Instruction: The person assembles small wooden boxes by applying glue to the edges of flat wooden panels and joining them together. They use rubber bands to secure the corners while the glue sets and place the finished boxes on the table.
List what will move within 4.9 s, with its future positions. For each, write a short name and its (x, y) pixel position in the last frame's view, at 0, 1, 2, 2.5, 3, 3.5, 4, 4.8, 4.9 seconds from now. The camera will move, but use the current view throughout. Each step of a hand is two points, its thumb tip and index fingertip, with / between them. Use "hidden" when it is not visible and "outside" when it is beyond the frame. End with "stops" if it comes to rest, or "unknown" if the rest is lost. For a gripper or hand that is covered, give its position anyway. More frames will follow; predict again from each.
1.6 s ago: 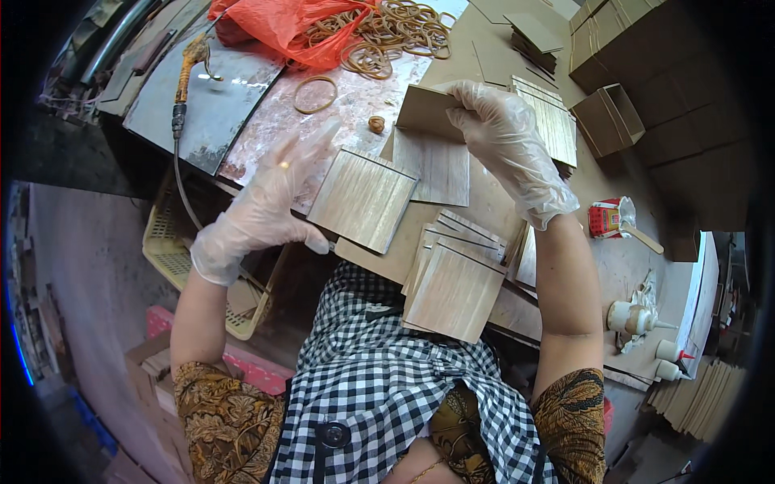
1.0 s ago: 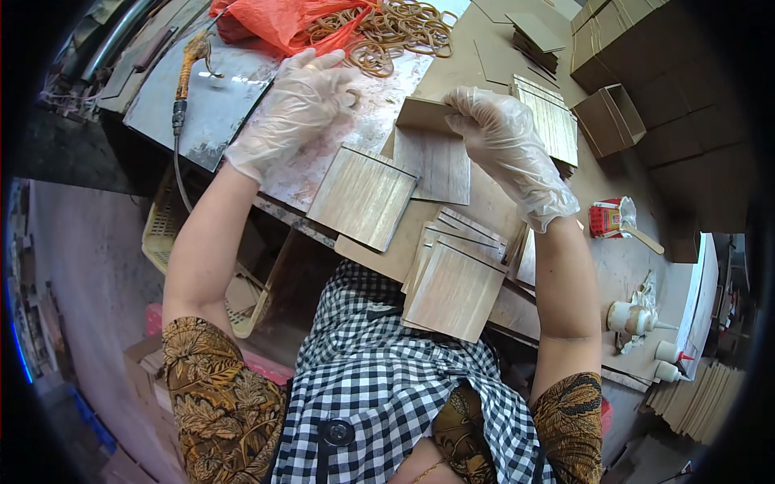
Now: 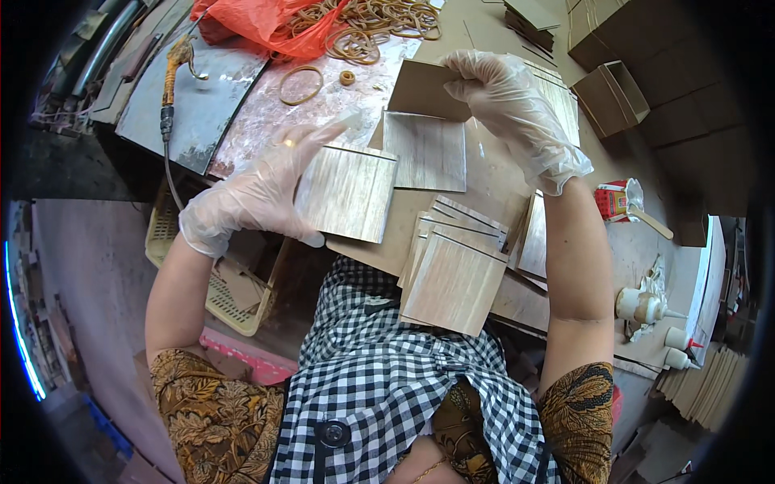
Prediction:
grooved wooden side panel: (346, 192) (335, 154) (317, 151) (316, 150) (316, 149) (315, 149) (330, 130) (366, 115) (366, 115)
plain brown wooden panel: (431, 91) (429, 94) (414, 90) stops
left hand: (314, 243)/(343, 122) (311, 159)/(310, 139) (295, 163)/(299, 140) (298, 166)/(300, 139) (299, 166)/(297, 140) (296, 165)/(303, 141) (329, 150)/(322, 129) (374, 147)/(363, 118) (379, 149)/(360, 109)
right hand: (452, 86)/(441, 69) (448, 88)/(439, 73) (436, 83)/(429, 70) (436, 84)/(427, 69) (437, 83)/(430, 70) (437, 88)/(429, 73) (437, 89)/(431, 75) (435, 82)/(423, 70) (436, 83)/(421, 71)

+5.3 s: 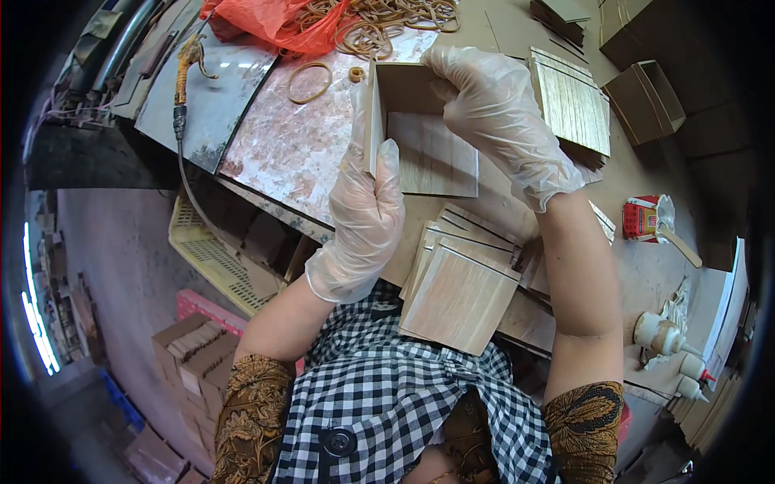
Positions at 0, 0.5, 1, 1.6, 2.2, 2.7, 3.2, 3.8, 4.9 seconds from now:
grooved wooden side panel: hidden hidden hidden (464, 302) (545, 299) (525, 131) (518, 137) (510, 137) (511, 136)
plain brown wooden panel: (420, 90) (419, 86) (439, 90) stops
left hand: (386, 153)/(377, 125) (390, 151)/(379, 128) (374, 205)/(300, 143) (413, 336)/(493, 251) (494, 351)/(530, 226) (329, 100)/(346, 77) (359, 103)/(378, 87) (369, 112)/(401, 98) (366, 118)/(397, 97)
right hand: (449, 79)/(429, 65) (437, 76)/(425, 59) (497, 50)/outside (548, 357)/(541, 344) (503, 328)/(509, 284) (508, 141)/(507, 135) (492, 158)/(496, 152) (488, 160)/(487, 165) (488, 164)/(491, 165)

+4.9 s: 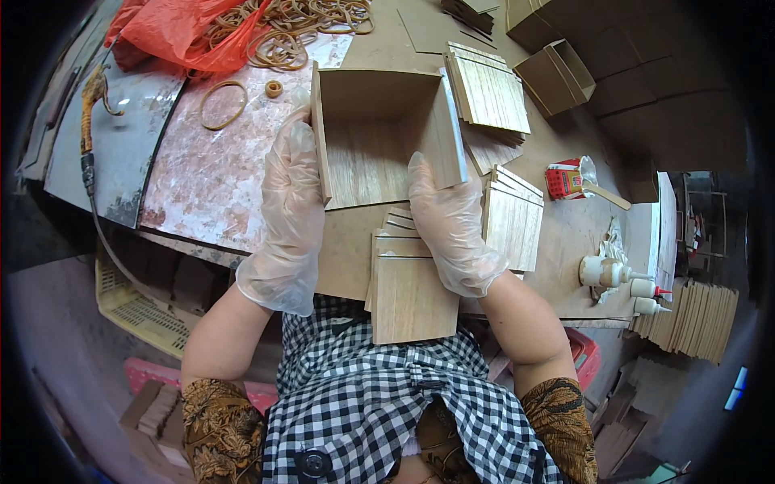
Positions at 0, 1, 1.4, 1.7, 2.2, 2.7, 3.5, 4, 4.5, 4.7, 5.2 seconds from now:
grooved wooden side panel: (321, 133) (326, 128) (318, 130) (310, 127) (313, 133) (316, 134) (320, 127) (313, 133) (310, 131) (305, 138) (321, 144)
grooved wooden side panel: (438, 131) (441, 129) (439, 136) (425, 132) (435, 137) (434, 136) (438, 138) (438, 144) (445, 147) stops
left hand: (298, 135)/(323, 108) (305, 126)/(326, 105) (272, 104)/(280, 89) (273, 71)/(293, 60) (292, 61)/(344, 59) (286, 66)/(347, 60) (345, 206)/(298, 70) (351, 215)/(307, 71) (343, 214)/(304, 85) (335, 215)/(296, 92) (324, 256)/(240, 62)
right hand: (419, 161)/(421, 161) (416, 157)/(420, 159) (464, 194)/(459, 131) (454, 111)/(437, 97) (448, 76)/(399, 67) (437, 76)/(394, 64) (475, 75)/(431, 58) (439, 88)/(424, 65) (563, 84)/(466, 40) (534, 79)/(531, 59) (468, 133)/(512, 72)

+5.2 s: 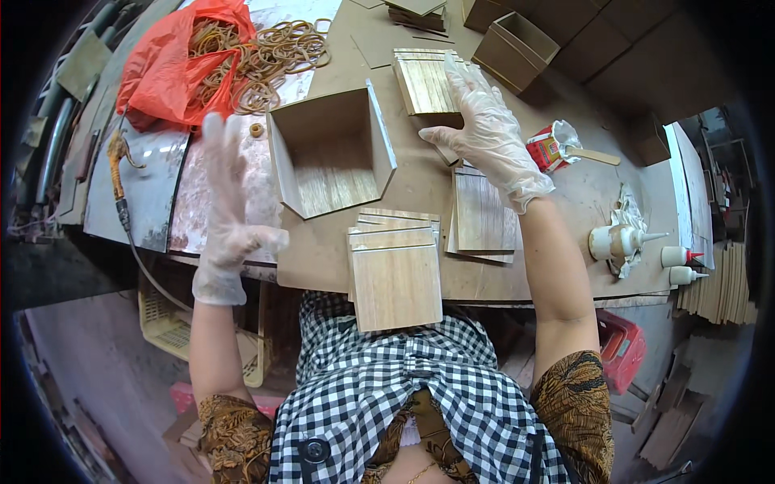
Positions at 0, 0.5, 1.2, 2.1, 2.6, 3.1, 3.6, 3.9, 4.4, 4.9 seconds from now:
wide grooved wooden panel: (427, 82) (432, 80) (360, 57) (299, 101) (300, 129) (306, 132) (311, 133) (313, 133) (316, 134) (324, 134)
left hand: (291, 251)/(216, 118) (261, 274)/(178, 216) (239, 112)/(258, 60) (201, 149)/(225, 79) (309, 239)/(267, 115) (313, 234)/(271, 121) (313, 231)/(272, 120) (314, 230)/(273, 121) (308, 226)/(278, 121) (302, 222)/(279, 120)
right hand: (429, 128)/(455, 60) (434, 111)/(440, 97) (489, 60)/(468, 48) (382, 162)/(292, 19) (369, 174)/(292, 58) (370, 192)/(305, 74) (374, 187)/(303, 76) (372, 190)/(307, 80) (379, 181)/(286, 87) (384, 177)/(291, 89)

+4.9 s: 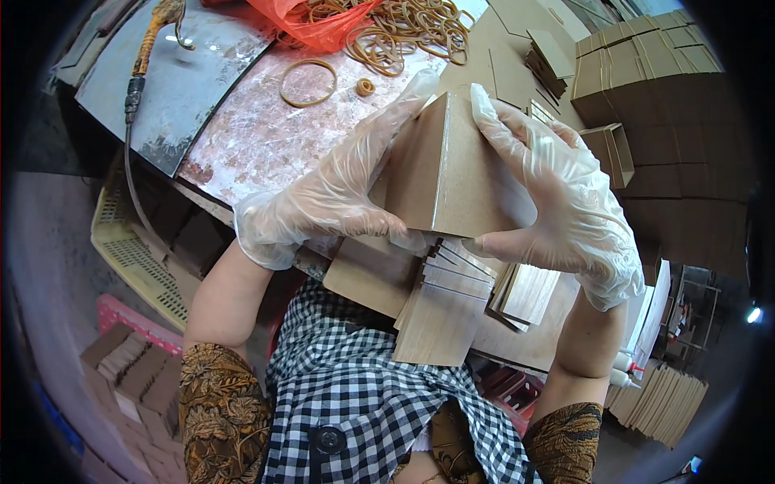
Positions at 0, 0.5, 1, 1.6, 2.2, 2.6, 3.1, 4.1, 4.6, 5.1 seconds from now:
wide grooved wooden panel: (484, 167) (482, 171) (498, 182) (474, 176) (488, 179) (486, 174) (481, 173) stops
tan rubber band: (308, 82) (308, 82) (308, 82) (308, 82) (308, 82) (308, 82) (308, 82) (308, 82) (315, 80) (492, 144)
left hand: (413, 242)/(420, 104) (405, 263)/(422, 103) (420, 287)/(469, 72) (421, 253)/(471, 109) (469, 178)/(423, 37) (434, 186)/(433, 98) (411, 164)/(428, 89) (476, 152)/(484, 94) (313, 92)/(310, 77) (497, 78)/(500, 70)
right hand: (498, 233)/(479, 96) (476, 257)/(482, 97) (506, 260)/(543, 155) (482, 255)/(513, 127) (529, 272)/(549, 141) (511, 237)/(529, 126) (507, 235)/(521, 125) (564, 136)/(514, 96) (641, 167)/(602, 114) (490, 149)/(480, 130)

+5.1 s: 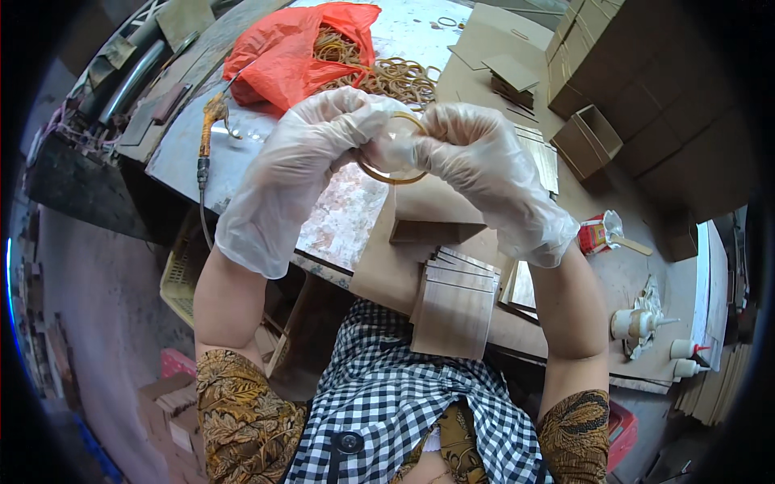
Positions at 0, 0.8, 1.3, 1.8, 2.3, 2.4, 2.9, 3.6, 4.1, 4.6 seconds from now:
tan rubber band: (392, 148) (431, 143) (433, 150) (425, 111) (282, 167) (289, 177) (292, 171) (298, 159) hidden hidden
tan rubber band: hidden hidden hidden hidden hidden hidden (371, 117) (389, 92) (413, 75) (433, 137)
left hand: (374, 113)/(384, 107) (364, 146)/(370, 117) (389, 157)/(384, 146) (375, 91)/(379, 74) (287, 173)/(289, 144) (290, 161)/(305, 128) (364, 120)/(359, 117) (370, 89)/(376, 82) (368, 62)/(363, 31) (356, 136)/(374, 106)
right hand: (397, 152)/(407, 147) (485, 135)/(488, 131) (473, 152)/(467, 157) (482, 106)/(482, 102) (486, 70)/(472, 88) (492, 83)/(481, 99) (510, 108)/(497, 117) (461, 82)/(444, 82) (438, 112)/(451, 125) (504, 143)/(508, 140)

